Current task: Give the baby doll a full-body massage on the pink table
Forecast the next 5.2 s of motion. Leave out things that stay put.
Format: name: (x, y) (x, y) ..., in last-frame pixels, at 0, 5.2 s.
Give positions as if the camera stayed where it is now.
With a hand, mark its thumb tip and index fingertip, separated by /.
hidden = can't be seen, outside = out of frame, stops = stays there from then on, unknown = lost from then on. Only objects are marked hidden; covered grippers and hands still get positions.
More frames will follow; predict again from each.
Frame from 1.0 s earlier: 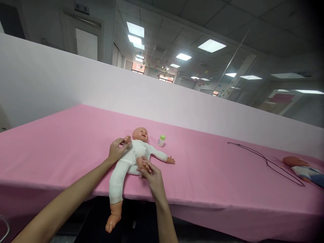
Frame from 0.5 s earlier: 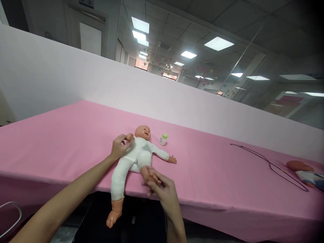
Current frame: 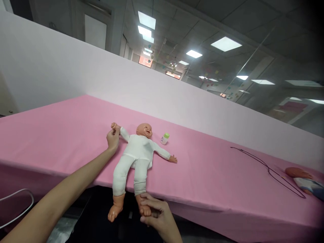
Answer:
left hand: (119, 126)/(121, 133) (144, 155)/(143, 142)
right hand: (142, 225)/(142, 205) (152, 148)/(150, 155)

